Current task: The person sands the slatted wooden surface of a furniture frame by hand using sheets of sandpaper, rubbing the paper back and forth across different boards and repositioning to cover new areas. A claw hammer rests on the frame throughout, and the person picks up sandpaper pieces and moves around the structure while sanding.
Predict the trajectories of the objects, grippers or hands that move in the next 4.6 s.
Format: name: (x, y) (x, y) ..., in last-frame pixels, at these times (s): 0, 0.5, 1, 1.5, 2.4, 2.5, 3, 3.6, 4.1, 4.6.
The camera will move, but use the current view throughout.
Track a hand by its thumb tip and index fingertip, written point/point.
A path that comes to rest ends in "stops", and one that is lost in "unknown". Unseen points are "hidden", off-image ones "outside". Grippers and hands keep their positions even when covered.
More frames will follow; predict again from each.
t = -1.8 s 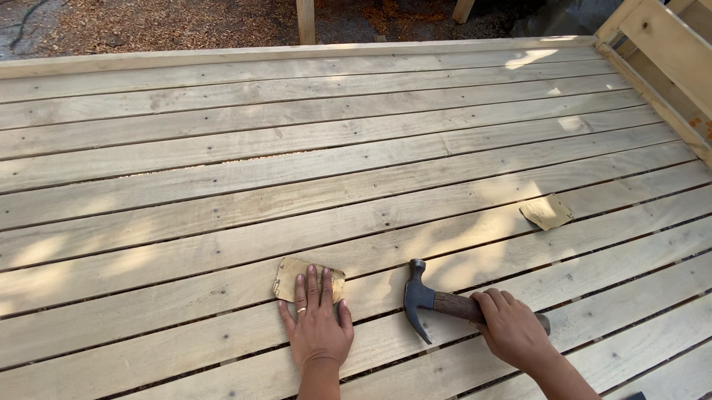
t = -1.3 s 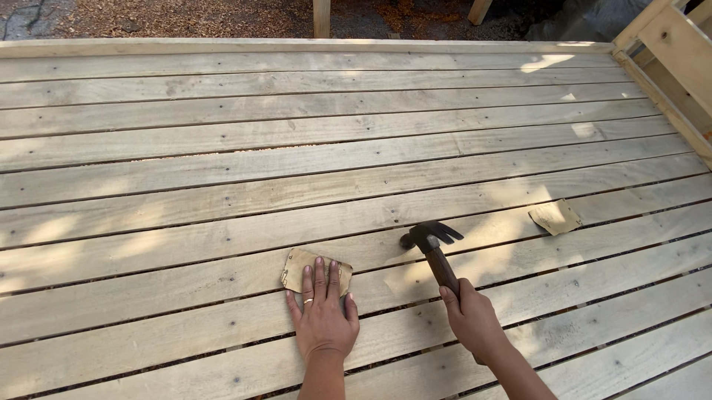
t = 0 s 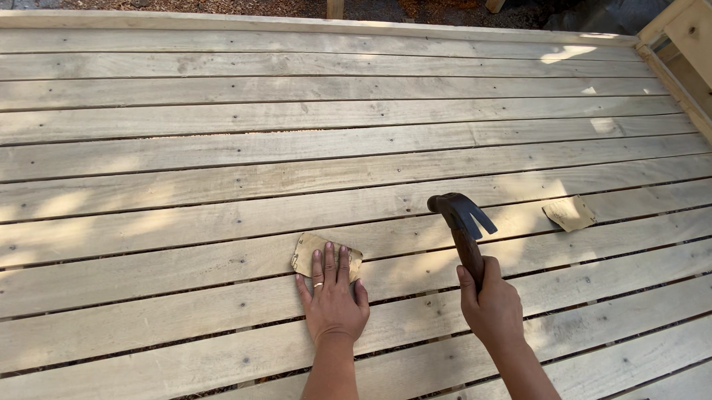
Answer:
claw hammer with wooden handle: (467, 247) (452, 258) (462, 220) (434, 202) (429, 183) (434, 167) (438, 194) (454, 221) (487, 275) (504, 318)
left hand: (357, 284)/(343, 248) (357, 283)/(343, 247) (357, 284)/(342, 248) (357, 283)/(342, 248) (359, 285)/(343, 249) (356, 284)/(341, 248) (359, 284)/(343, 247) (359, 282)/(342, 247) (355, 275)/(343, 244) (352, 268)/(343, 237)
right hand: (458, 271)/(473, 273) (450, 277)/(468, 281) (448, 241)/(461, 248) (434, 219)/(451, 232) (426, 187)/(442, 198) (432, 180)/(444, 198) (437, 202)/(446, 221) (451, 239)/(460, 250) (481, 297)/(487, 306) (494, 343)/(496, 352)

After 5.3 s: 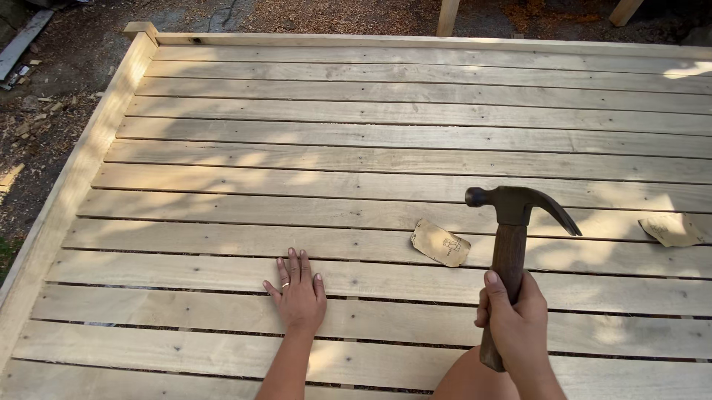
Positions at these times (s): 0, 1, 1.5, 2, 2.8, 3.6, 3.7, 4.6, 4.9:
claw hammer with wooden handle: (508, 256) (366, 227) (365, 225) (361, 215) (518, 238) (586, 276) stops
worn tan sandpaper piece: (441, 243) (441, 243) (441, 243) (441, 243) (441, 243) (441, 223) (442, 222) (371, 209) (533, 219)
left hand: (319, 271)/(304, 244) (342, 282)/(326, 254) (342, 283)/(326, 254) (342, 284)/(327, 255) (336, 285)/(322, 257) (340, 252)/(324, 224) (337, 252)/(321, 226) (332, 255)/(320, 229) (331, 258)/(316, 232)
right hand: (490, 275)/(490, 288) (401, 254)/(417, 255) (404, 254)/(421, 251) (407, 247)/(423, 247) (536, 267)/(565, 258) (429, 266)/(432, 236) (421, 271)/(429, 236) (354, 251)/(349, 232) (520, 237)/(524, 224)

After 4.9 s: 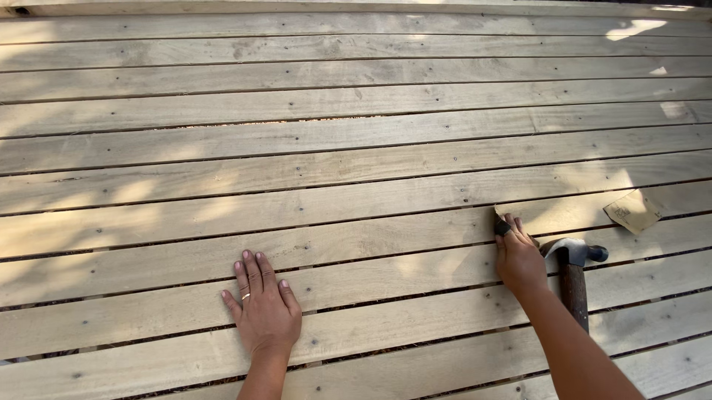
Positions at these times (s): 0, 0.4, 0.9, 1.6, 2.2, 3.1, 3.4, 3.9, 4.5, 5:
worn tan sandpaper piece: (512, 228) (335, 247) (311, 241) (318, 236) (343, 257) (318, 252) (514, 220) (413, 222) (372, 237) (568, 234)
left hand: (280, 283)/(257, 255) (284, 280)/(262, 251) (290, 281)/(268, 253) (294, 281)/(271, 252) (294, 281)/(270, 252) (285, 280)/(262, 251) (281, 283)/(257, 254) (273, 282)/(248, 252) (267, 276)/(240, 244) (425, 253)/(412, 219)
right hand: (483, 227)/(484, 210) (334, 261)/(323, 238) (306, 260)/(301, 229) (320, 261)/(316, 237) (332, 262)/(327, 233) (319, 263)/(305, 245) (495, 214)/(497, 199) (399, 233)/(387, 214) (358, 252)/(339, 226) (528, 237)/(521, 215)

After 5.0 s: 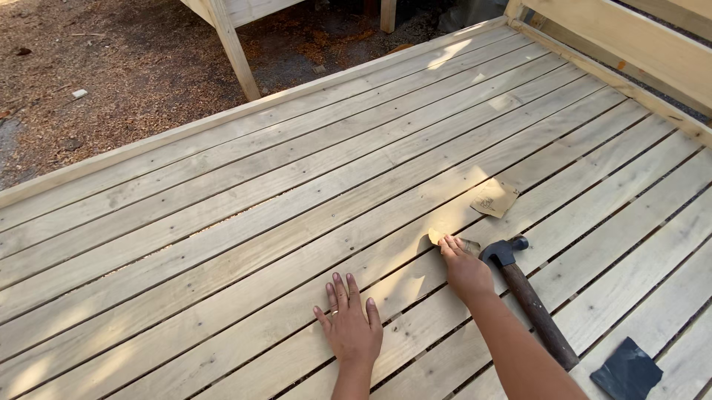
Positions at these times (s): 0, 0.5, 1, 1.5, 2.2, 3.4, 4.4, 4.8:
worn tan sandpaper piece: (454, 242) (376, 252) (393, 249) (374, 256) (442, 211) (491, 192) (460, 266) (434, 336)
left hand: (366, 302)/(343, 275) (369, 314)/(341, 286) stops
right hand: (446, 249)/(434, 231) (371, 273)/(354, 255) (386, 270)/(370, 253) (369, 277)/(349, 261) (435, 231)/(419, 213) (481, 199)/(471, 184) (457, 289)/(437, 264) (429, 360)/(409, 330)

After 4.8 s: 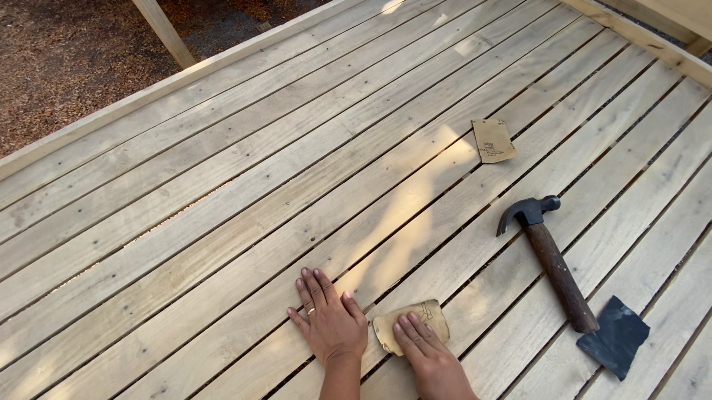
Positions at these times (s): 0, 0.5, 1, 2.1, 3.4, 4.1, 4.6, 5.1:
worn tan sandpaper piece: (411, 327) (467, 243) (482, 343) stops
black sandpaper sheet with tan backing: (614, 337) (614, 337) (614, 337) (649, 323) (390, 294) (399, 277) (398, 277) (432, 251)
left hand: (345, 294)/(314, 271) (342, 290)/(313, 267) (345, 290)/(320, 258) (350, 303)/(322, 273) (368, 310)/(339, 278) stops
right hand: (414, 338)/(390, 311) (466, 260)/(447, 228) (506, 336)/(501, 292) (610, 320)/(666, 315) (396, 284)/(400, 277) (404, 274)/(408, 267) (409, 267)/(413, 262) (422, 253)/(428, 244)

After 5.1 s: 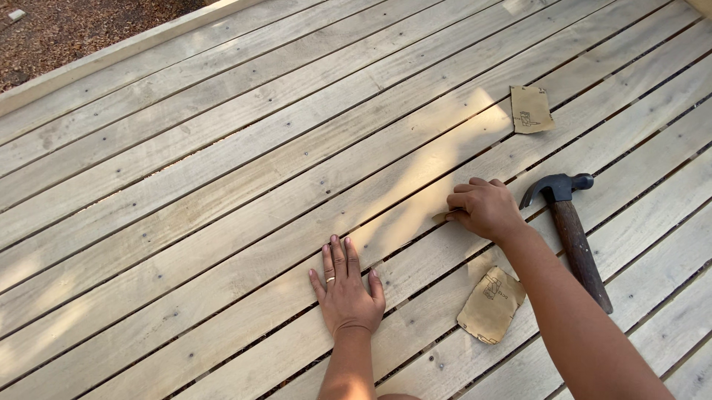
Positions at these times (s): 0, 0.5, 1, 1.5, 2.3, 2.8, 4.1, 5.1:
black sandpaper sheet with tan backing: (447, 216) (415, 229) (429, 221) (413, 229) (398, 239) (408, 231) (425, 237) (435, 235)
left hand: (371, 272)/(345, 238) (370, 272)/(344, 238) (368, 272)/(343, 237) (361, 275)/(337, 240) (362, 273)/(338, 241) (362, 272)/(335, 238) (380, 247)/(381, 236) (352, 242)/(356, 236)
right hand: (435, 223)/(443, 214) (430, 230)/(435, 221) (429, 228)/(434, 219) (413, 237)/(418, 228) (412, 235)/(415, 230) (412, 234)/(415, 227) (403, 250)/(428, 225) (416, 248)/(439, 220)

